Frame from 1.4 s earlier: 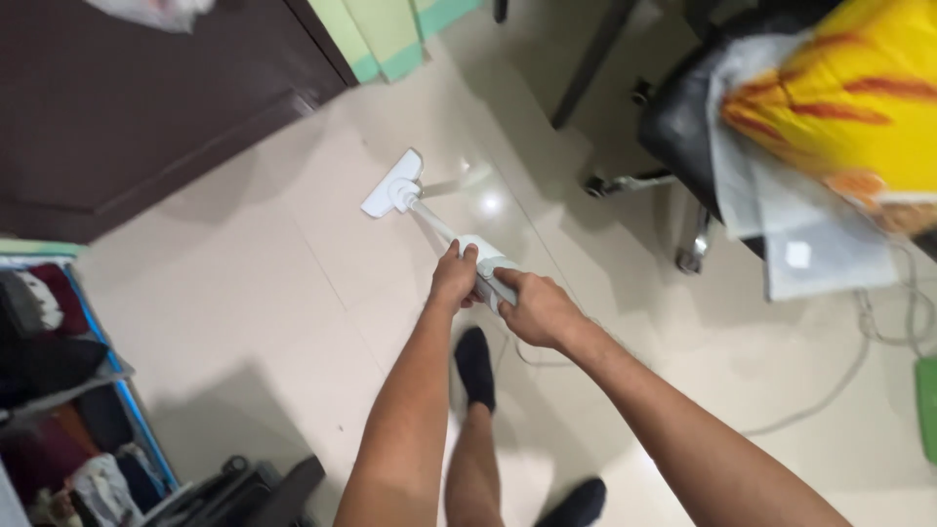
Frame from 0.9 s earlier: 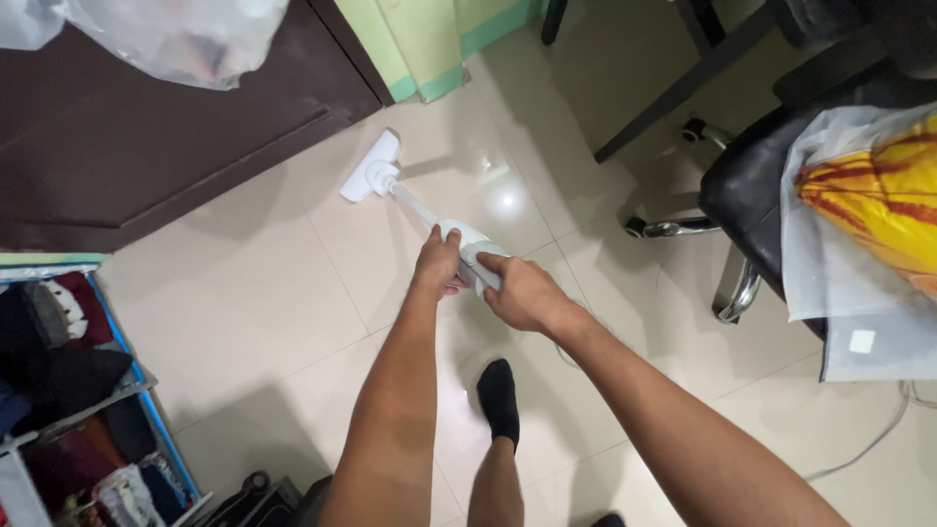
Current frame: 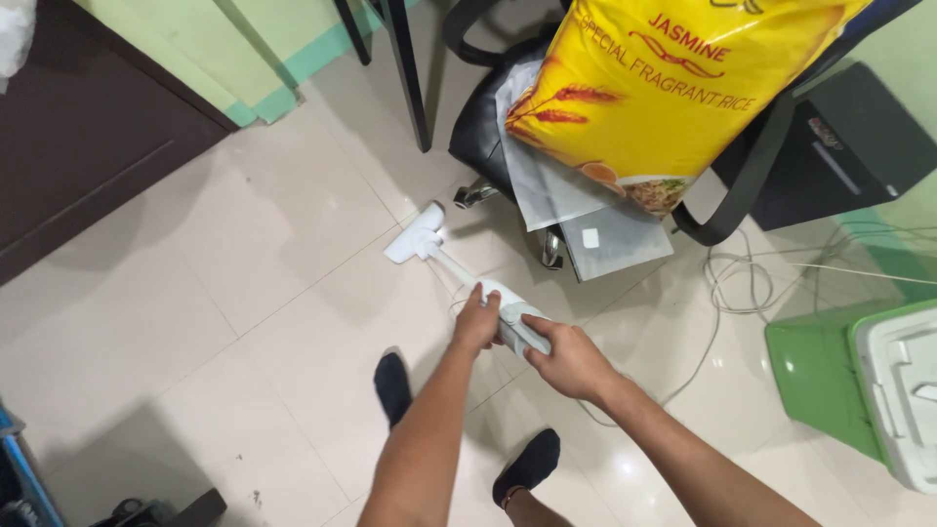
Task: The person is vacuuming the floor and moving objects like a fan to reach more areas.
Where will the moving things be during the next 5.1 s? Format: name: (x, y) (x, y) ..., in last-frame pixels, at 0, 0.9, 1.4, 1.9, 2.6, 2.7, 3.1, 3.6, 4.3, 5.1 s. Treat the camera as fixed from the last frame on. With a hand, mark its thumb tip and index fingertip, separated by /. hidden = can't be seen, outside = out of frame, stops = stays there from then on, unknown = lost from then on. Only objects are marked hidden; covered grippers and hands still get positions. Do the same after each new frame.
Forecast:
white handheld vacuum body: (505, 310) (369, 207) (356, 215) (420, 282) outside outside outside hidden hidden outside
white vacuum wand with floor head: (436, 253) (295, 135) (278, 138) (240, 251) outside outside outside outside hidden outside
left hand: (495, 294)/(475, 283) (361, 194)/(350, 191) (355, 204)/(321, 214) (381, 263)/(395, 275) (387, 498)/(343, 476) outside/(329, 517) outside outside outside outside
right hand: (523, 350)/(520, 315) (368, 234)/(367, 203) (353, 240)/(355, 208) (455, 318)/(441, 263) outside/(550, 493) outside unknown

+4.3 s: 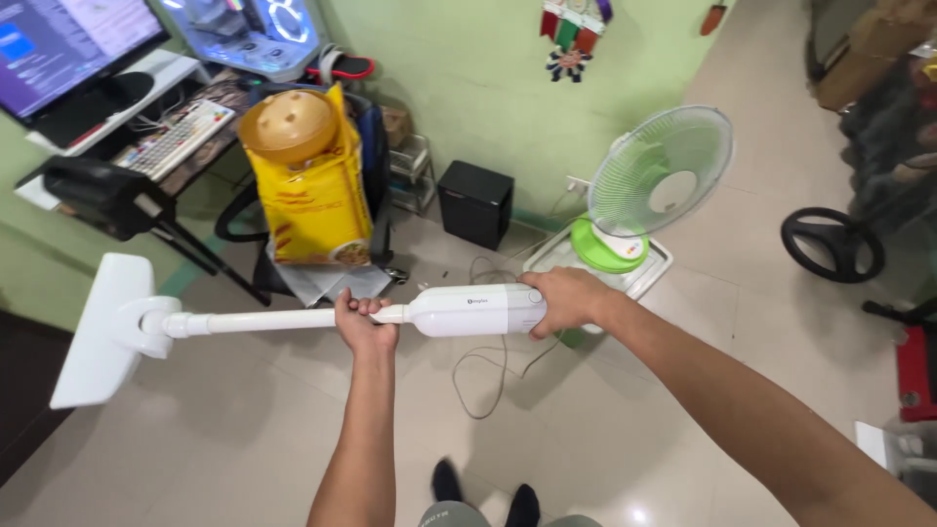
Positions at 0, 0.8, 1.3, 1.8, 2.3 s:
white handheld vacuum body: (477, 310) (482, 221) (529, 226) (547, 259) (579, 312)
white vacuum wand with floor head: (208, 322) (252, 245) (309, 310) (400, 348) (517, 286)
left hand: (344, 291)/(351, 308) (363, 232)/(367, 241) (384, 261)/(390, 269) (448, 321)/(454, 322) (569, 304)/(568, 314)
right hand: (536, 341)/(517, 289) (530, 236)/(518, 208) (581, 233)/(556, 197) (598, 280)/(578, 245) (611, 332)/(599, 297)

